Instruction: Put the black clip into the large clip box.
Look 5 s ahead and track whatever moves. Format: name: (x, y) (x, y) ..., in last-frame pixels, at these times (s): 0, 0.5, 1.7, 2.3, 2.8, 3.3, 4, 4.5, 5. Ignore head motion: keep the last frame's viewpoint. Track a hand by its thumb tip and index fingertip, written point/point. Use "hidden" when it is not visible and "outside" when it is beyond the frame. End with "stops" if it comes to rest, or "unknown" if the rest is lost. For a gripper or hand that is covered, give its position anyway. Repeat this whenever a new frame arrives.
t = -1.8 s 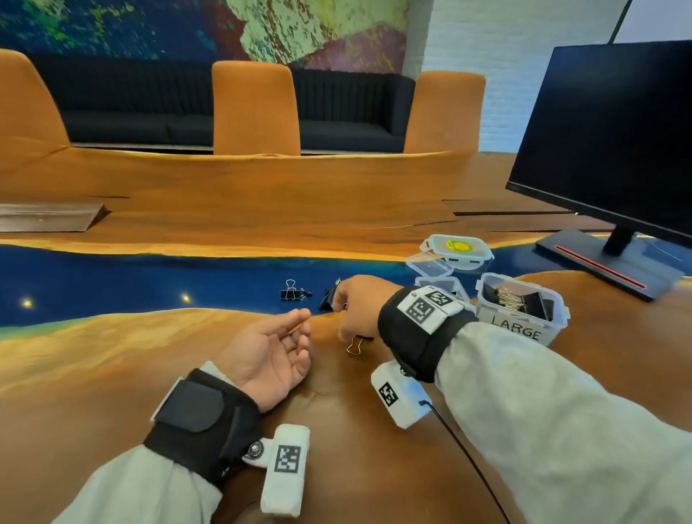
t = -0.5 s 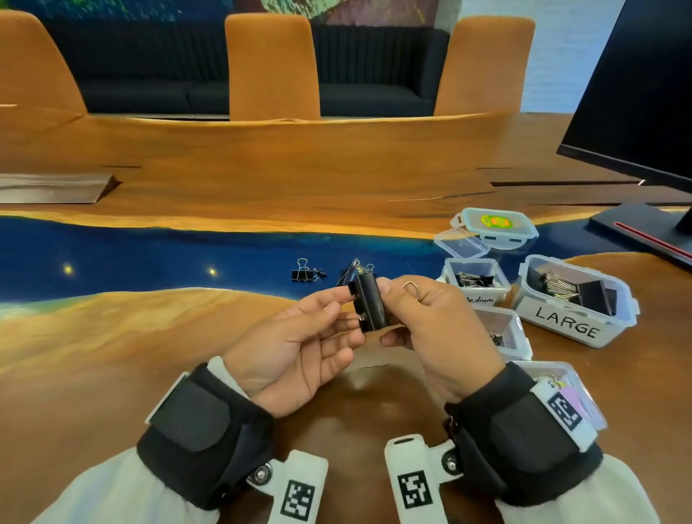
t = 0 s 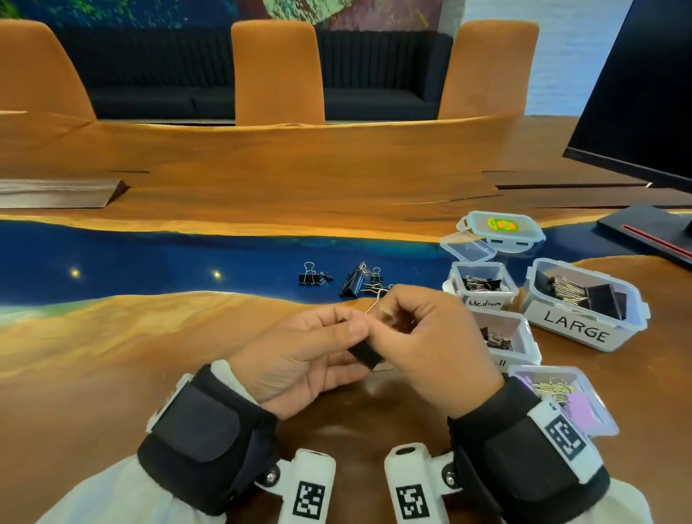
large black binder clip: (368, 348) (378, 348) (342, 315) (333, 314) (329, 310) (290, 294) (336, 353) (341, 359) (345, 372)
clear box labeled LARGE: (583, 306) (583, 306) (583, 306) (585, 311) (545, 262) (372, 374) (379, 379) stops
left hand: (364, 328)/(376, 324) (364, 344)/(379, 312) (326, 310)/(343, 300) (322, 311)/(340, 301) (320, 306)/(340, 297) (276, 293)/(299, 269) (349, 377)/(353, 324) (346, 373)/(347, 338) (367, 397)/(356, 357)
right hand: (360, 317)/(379, 336) (373, 302)/(389, 323) (524, 182)/(533, 163) (590, 331)/(576, 266) (550, 306)/(543, 240) (383, 416)/(395, 346) (392, 346)/(402, 345) (396, 338)/(403, 339) (400, 341)/(391, 328)

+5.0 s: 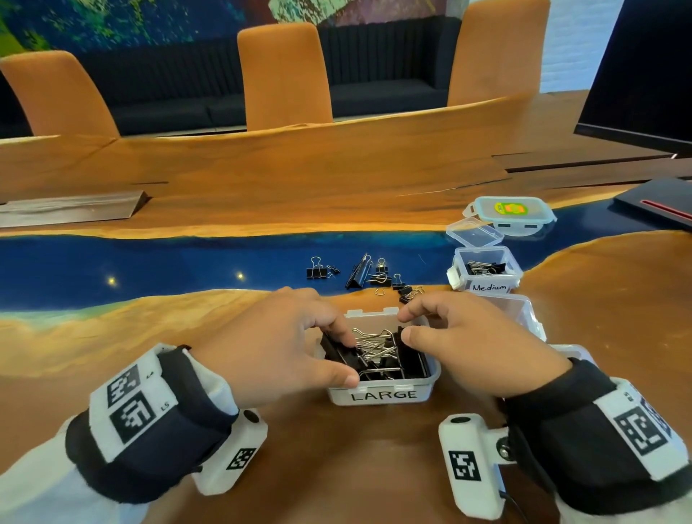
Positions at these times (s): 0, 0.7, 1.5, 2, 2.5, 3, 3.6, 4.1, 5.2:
large black binder clip: (345, 355) (364, 369) (351, 367) (347, 369) (345, 366) (344, 362) (331, 310) (322, 309) (350, 320)
clear box labeled LARGE: (381, 362) (383, 368) (378, 372) (378, 372) (379, 372) (377, 371) (377, 371) (373, 374) (362, 374)
left hand: (365, 378)/(357, 342) (365, 366)/(366, 361) (360, 373)/(375, 341) (357, 370)/(384, 323) (378, 410)/(376, 301) (348, 369)/(357, 329) (331, 292)/(349, 287) (317, 285)/(332, 293) (360, 327)/(373, 310)
right hand: (399, 326)/(392, 314) (398, 332)/(390, 316) (396, 341)/(379, 340) (389, 343)/(384, 332) (384, 368)/(368, 313) (405, 360)/(382, 347) (410, 367)/(388, 336) (385, 382)/(366, 344) (368, 356)/(374, 337)

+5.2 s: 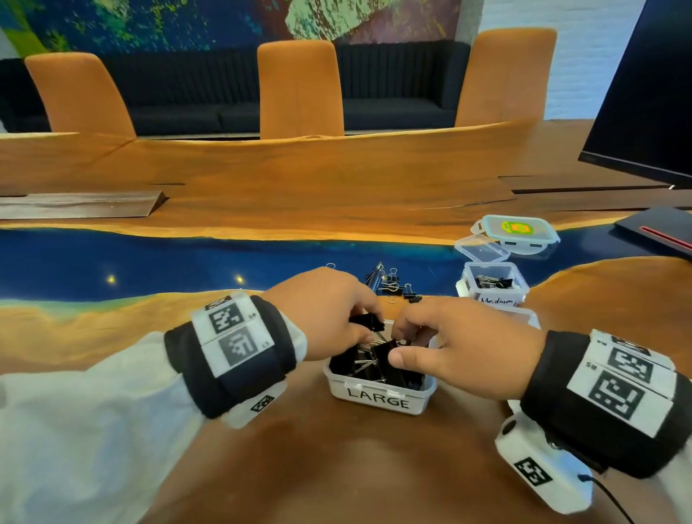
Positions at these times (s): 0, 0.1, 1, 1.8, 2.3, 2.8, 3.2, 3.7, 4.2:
large black binder clip: (368, 323) (369, 315) (359, 338) (358, 336) (352, 340) (352, 351) (353, 354) (353, 359) hidden
left hand: (377, 331)/(389, 315) (377, 318)/(384, 306) (363, 324)/(364, 323) (367, 373)/(371, 318) (360, 375)/(365, 313) (384, 333)/(388, 324) (371, 369)/(377, 373) (366, 332)/(368, 288) (374, 402)/(383, 321)
right hand: (387, 358)/(391, 341) (386, 369)/(394, 342) (394, 366)/(381, 326) (398, 361)/(395, 337) (404, 373)/(425, 361) (414, 366)/(428, 357) (401, 376)/(417, 366) (418, 327)/(398, 315) (393, 402)/(382, 317)

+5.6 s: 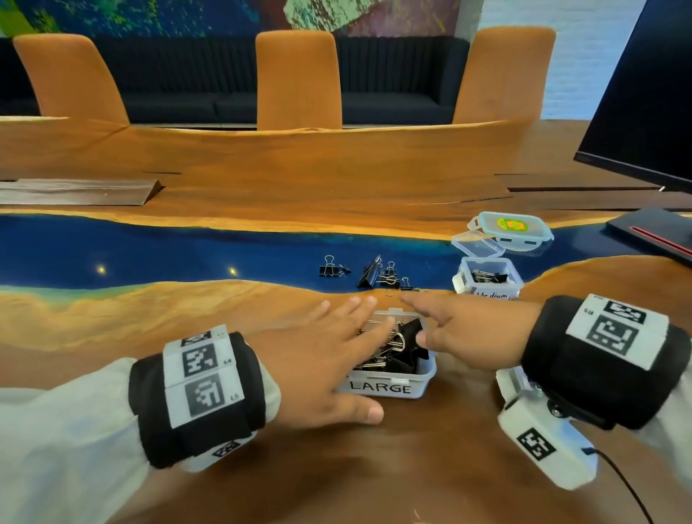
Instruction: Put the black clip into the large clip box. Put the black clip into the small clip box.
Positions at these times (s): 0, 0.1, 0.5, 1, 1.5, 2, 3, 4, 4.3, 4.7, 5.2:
clear box labeled LARGE: (387, 359) (387, 359) (387, 359) (336, 314) (302, 284) stops
clear box labeled Colored: (550, 357) (550, 357) (550, 357) (550, 357) (552, 385) (499, 398) (457, 397) (427, 374) stops
small black binder clip: (435, 300) (435, 300) (435, 300) (435, 300) (435, 300) (435, 300) (413, 309) (405, 314) (399, 305) (400, 307) (407, 319)
left hand: (383, 409)/(393, 313) (382, 421)/(399, 329) (381, 417)/(393, 321) (319, 340)/(341, 274) (387, 284)/(381, 268) (415, 295)/(406, 297) (412, 311)/(416, 296) (396, 310)/(399, 303) (390, 300)/(395, 297) (399, 303)/(397, 296) (408, 313)/(398, 311)
right hand: (414, 333)/(397, 303) (413, 347)/(395, 307) (390, 360)/(377, 318) (444, 290)/(433, 242) (566, 417)/(546, 356) (485, 389)/(482, 349) (469, 395)/(458, 368) (405, 321)/(408, 309) (402, 316)/(413, 312) (427, 299)/(416, 291) (403, 330)/(406, 318)

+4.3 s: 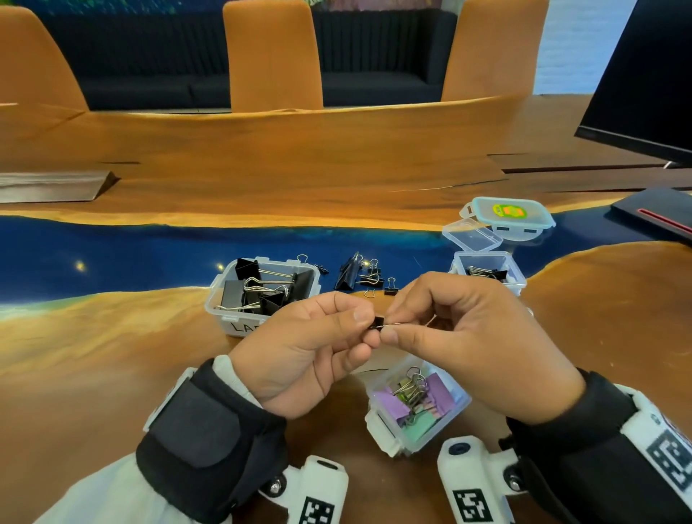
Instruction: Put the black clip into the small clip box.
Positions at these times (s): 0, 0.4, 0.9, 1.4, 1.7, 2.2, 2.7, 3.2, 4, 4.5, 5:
clear box labeled Colored: (416, 406) (416, 406) (416, 406) (416, 406) (416, 406) (416, 406) (416, 406) (416, 406) (421, 406) (505, 404) (528, 400)
clear box labeled Small: (502, 338) (502, 338) (502, 338) (502, 338) (502, 338) (502, 338) (487, 343) (500, 351) (545, 343) (527, 332) (548, 345)
small black binder clip: (378, 323) (378, 329) (387, 345) (406, 318) (401, 319) (374, 302) (373, 301) hidden hidden hidden hidden
left hand: (367, 316)/(373, 311) (375, 328)/(376, 312) (387, 342)/(376, 332) (396, 348)/(388, 316) (387, 339)/(394, 329) (355, 310)/(358, 306) (357, 310)/(358, 305) (492, 310)/(484, 306) (442, 505)/(409, 370) (484, 434)/(491, 348) (407, 310)/(407, 290)
right hand: (382, 339)/(395, 334) (412, 317)/(398, 307) (382, 360)/(386, 343) (401, 337)/(411, 329) (399, 334)/(403, 328) (446, 284)/(449, 264) (500, 373)/(501, 322) (472, 393)/(499, 309) (539, 363)/(534, 306) (526, 346)/(511, 296) (519, 313)/(509, 278)

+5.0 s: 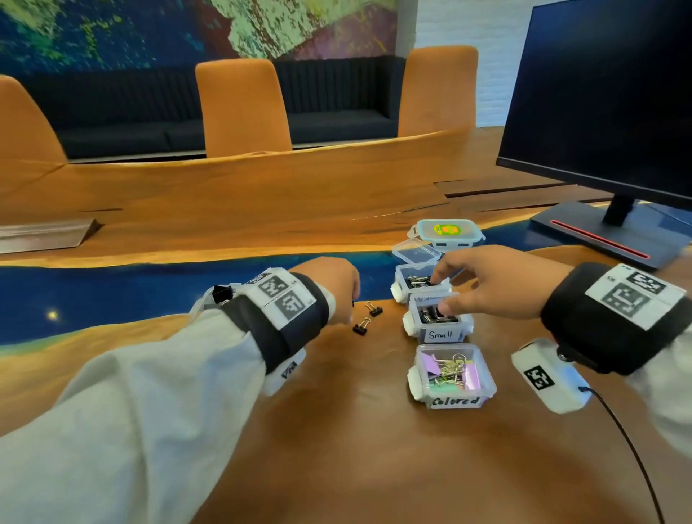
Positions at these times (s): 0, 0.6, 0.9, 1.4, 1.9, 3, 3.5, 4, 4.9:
clear box labeled Small: (438, 321) (438, 321) (438, 321) (434, 319) (432, 321) (431, 320) (430, 301) (433, 299) (438, 323)
small black binder clip: (360, 328) (363, 328) (379, 304) (374, 302) hidden hidden hidden hidden hidden
small black binder clip: (375, 310) (375, 310) hidden hidden hidden hidden (377, 272) hidden hidden
left hand: (355, 316)/(356, 300) (366, 334)/(356, 325) (373, 308)/(379, 310) (371, 290)/(378, 289) (431, 283)/(428, 290) (358, 295)/(368, 299) (366, 269)/(374, 265) (350, 264)/(351, 266) (333, 293)/(350, 291)
right hand: (435, 308)/(428, 282) (421, 302)/(416, 277) (389, 303)/(380, 285) (455, 334)/(445, 302) (443, 338)/(442, 295) (444, 341)/(433, 289) (442, 325)/(433, 273) (445, 321)/(433, 268) (453, 338)/(432, 292)

